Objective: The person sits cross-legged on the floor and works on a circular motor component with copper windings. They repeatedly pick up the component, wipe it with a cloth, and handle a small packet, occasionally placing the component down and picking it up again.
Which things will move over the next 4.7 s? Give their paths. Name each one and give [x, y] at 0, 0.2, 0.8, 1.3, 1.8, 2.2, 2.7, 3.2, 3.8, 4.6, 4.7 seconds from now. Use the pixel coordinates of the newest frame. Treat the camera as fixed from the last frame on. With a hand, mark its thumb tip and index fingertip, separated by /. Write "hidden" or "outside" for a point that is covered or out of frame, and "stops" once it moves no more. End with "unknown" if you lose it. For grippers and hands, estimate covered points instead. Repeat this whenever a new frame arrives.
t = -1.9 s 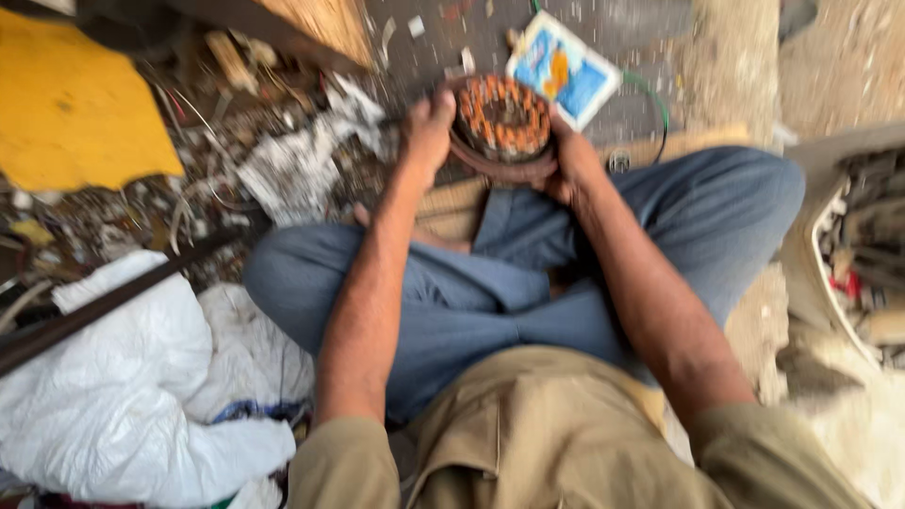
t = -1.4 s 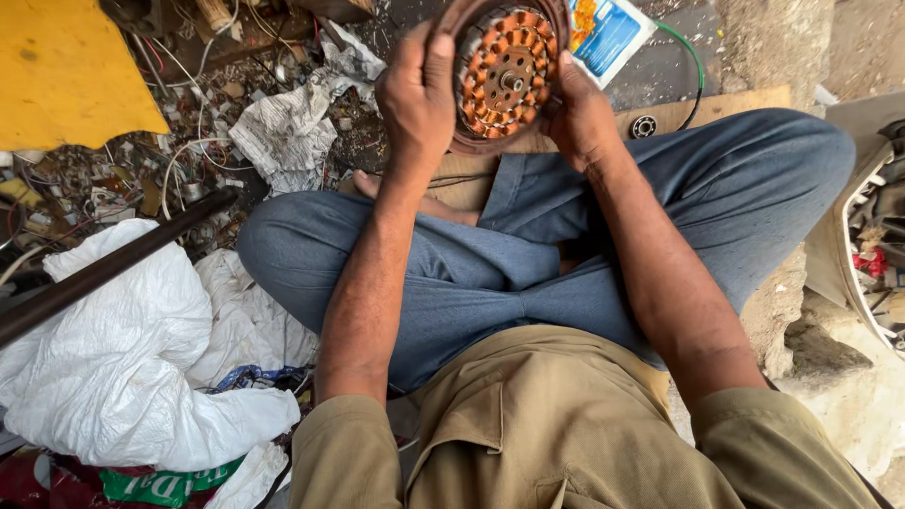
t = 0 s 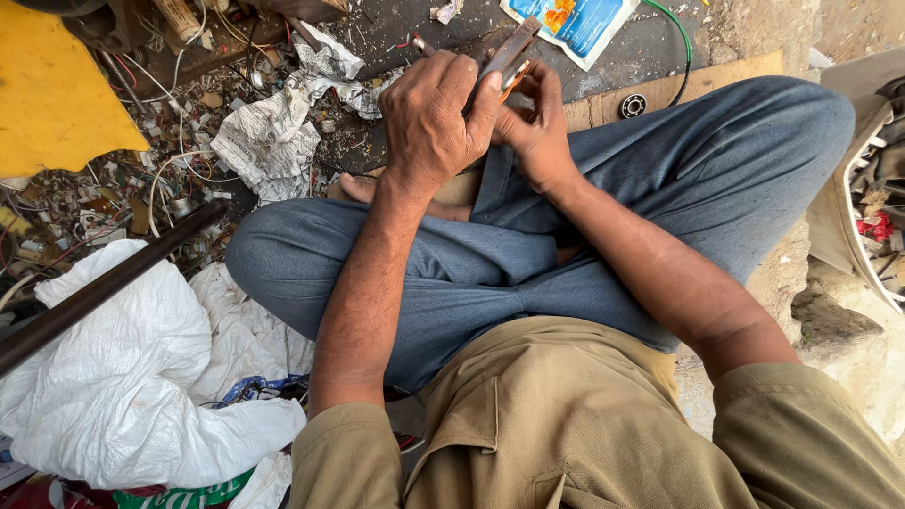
round brown motor housing with copper windings: [492, 76] [490, 73] [493, 66] [495, 62] [494, 69] [491, 69] [489, 67] [475, 82] [474, 68] [487, 58] [487, 57]
left hand: [495, 74]/[470, 86] [493, 70]/[469, 84] [491, 62]/[470, 80] [488, 59]/[472, 71] [484, 58]/[480, 49] [478, 57]/[473, 51] [480, 60]/[466, 69] [476, 61]/[460, 73] [470, 45]/[452, 60] [480, 47]/[462, 67] [481, 49]/[462, 69]
right hand: [493, 104]/[520, 58] [517, 76]/[495, 79] [521, 73]/[500, 80] [519, 71]/[498, 78] [516, 74]/[496, 80] [516, 70]/[490, 71] [514, 68]/[487, 74] [478, 74]/[466, 70] [487, 54]/[460, 79] [491, 63]/[485, 53] [490, 62]/[485, 55]

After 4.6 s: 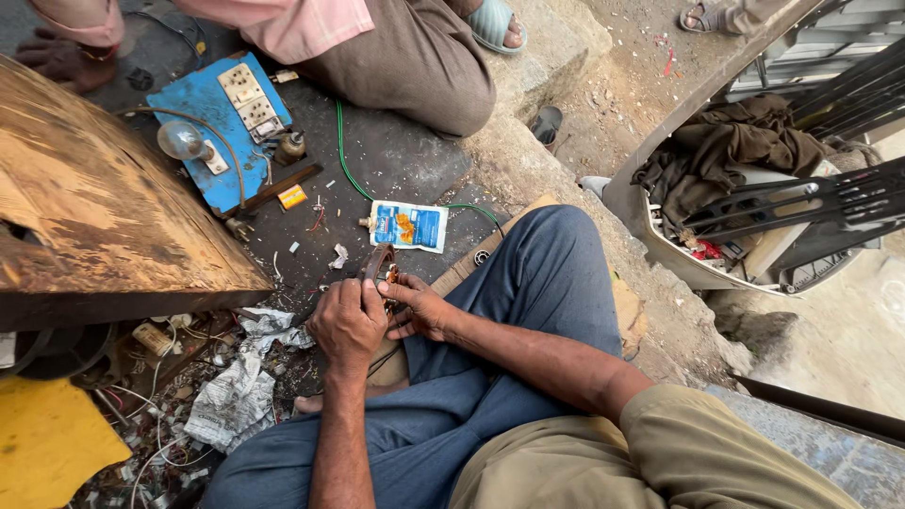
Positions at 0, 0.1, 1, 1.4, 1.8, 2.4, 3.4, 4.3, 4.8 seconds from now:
left hand: [365, 280]/[360, 296] [366, 281]/[360, 296] [364, 282]/[360, 298] [362, 282]/[355, 298] [362, 282]/[354, 298] [363, 283]/[356, 299] [365, 280]/[356, 298] [370, 276]/[356, 291] [384, 271]/[370, 283]
right hand: [384, 284]/[385, 280] [384, 284]/[385, 281] [384, 280]/[375, 290] [381, 279]/[372, 291] [383, 279]/[373, 292] [384, 279]/[374, 291] [383, 278]/[375, 290] [383, 276]/[382, 279] [397, 268]/[378, 284]

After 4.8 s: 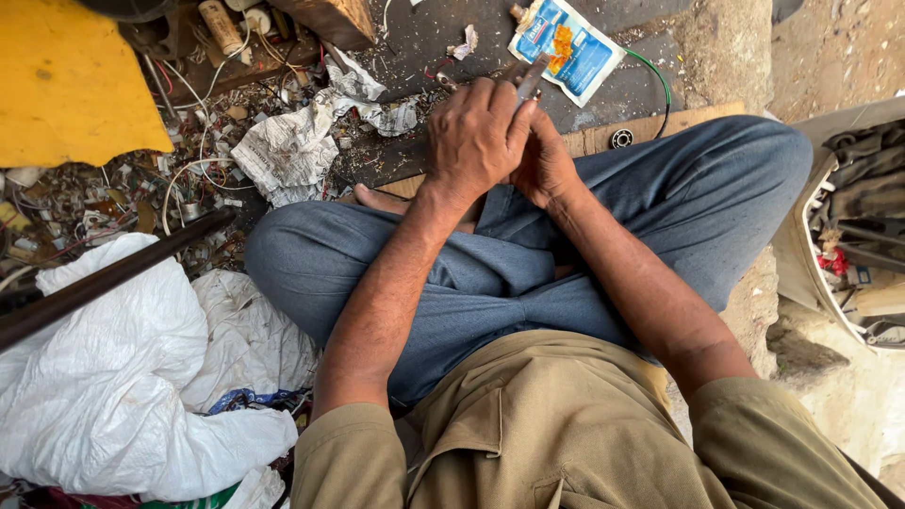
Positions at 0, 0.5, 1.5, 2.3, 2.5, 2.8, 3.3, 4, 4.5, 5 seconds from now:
round brown motor housing with copper windings: [519, 102] [511, 118] [490, 131] [504, 130] [523, 115] [517, 104] [495, 121] [497, 119] [495, 115] [551, 82]
left hand: [532, 101]/[505, 107] [403, 30]/[388, 13] [404, 105]/[407, 105] [426, 108]/[425, 114] [446, 106]/[446, 110] [452, 98]/[455, 92] [454, 87]/[446, 83] [447, 87]/[437, 92] [462, 61]/[460, 60] [566, 99]/[553, 92]
right hand: [536, 106]/[495, 110] [546, 105]/[504, 102] [510, 104]/[492, 91] [527, 111]/[506, 101] [546, 116]/[534, 70] [511, 159]/[529, 72] [485, 171]/[484, 62] [487, 165]/[497, 58] [481, 156]/[518, 54] [569, 86]/[548, 91]

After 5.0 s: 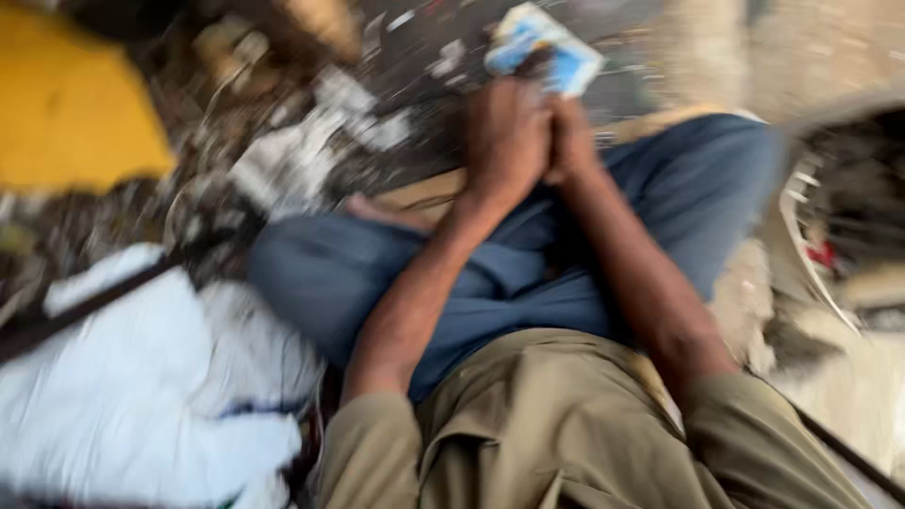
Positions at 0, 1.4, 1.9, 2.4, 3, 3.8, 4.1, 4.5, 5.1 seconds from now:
round brown motor housing with copper windings: [532, 93] [536, 101] [527, 103] [526, 96] [528, 95] [526, 96] [522, 95] [516, 92] [500, 107]
left hand: [545, 109]/[533, 102] [309, 331]/[291, 324] [358, 340]/[350, 339] [317, 238]/[290, 229] [443, 153]/[431, 132] [441, 125]/[437, 115] [429, 126]/[425, 116] [434, 121]/[430, 110] [506, 129]/[489, 92]
right hand: [550, 97]/[530, 102] [558, 59]/[517, 73] [564, 67]/[508, 60] [563, 70]/[509, 61] [561, 70]/[517, 58] [560, 71]/[509, 56] [556, 70]/[506, 61] [541, 69]/[503, 53] [523, 87]/[513, 72]

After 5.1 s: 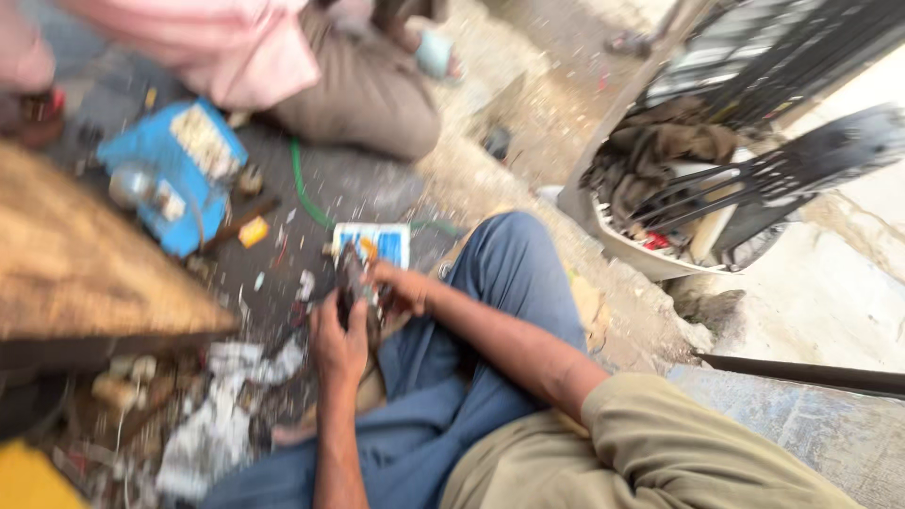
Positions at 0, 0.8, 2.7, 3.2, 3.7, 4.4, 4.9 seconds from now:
round brown motor housing with copper windings: [355, 293] [363, 292] [322, 325] stops
left hand: [364, 304]/[340, 289] [315, 322]/[303, 301] [274, 312]/[274, 327] [268, 312]/[278, 331] [264, 311]/[271, 328] stops

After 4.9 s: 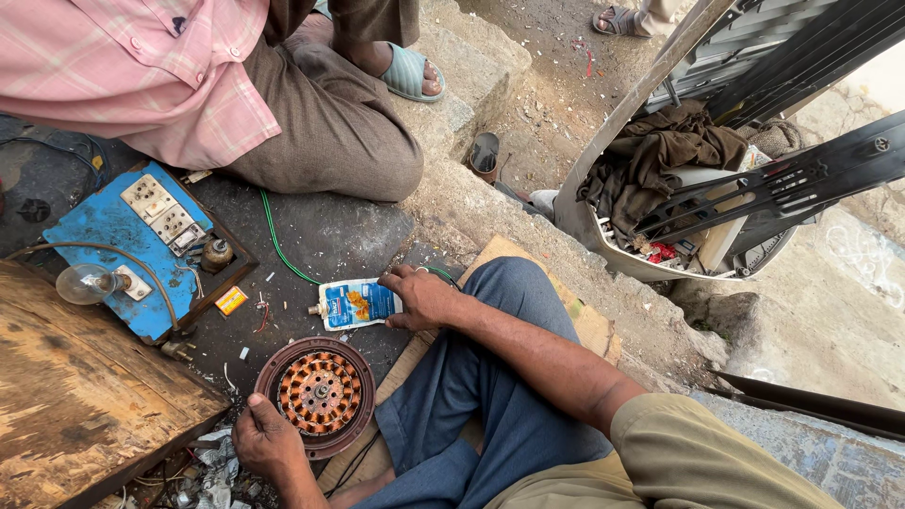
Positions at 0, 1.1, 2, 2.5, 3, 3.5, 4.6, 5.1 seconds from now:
right hand: [391, 326]/[382, 278] [394, 326]/[387, 280] [402, 324]/[390, 277] [564, 30]/outside [403, 281]/[395, 263] [395, 363]/[379, 338] [405, 356]/[391, 333] [406, 356]/[395, 336]

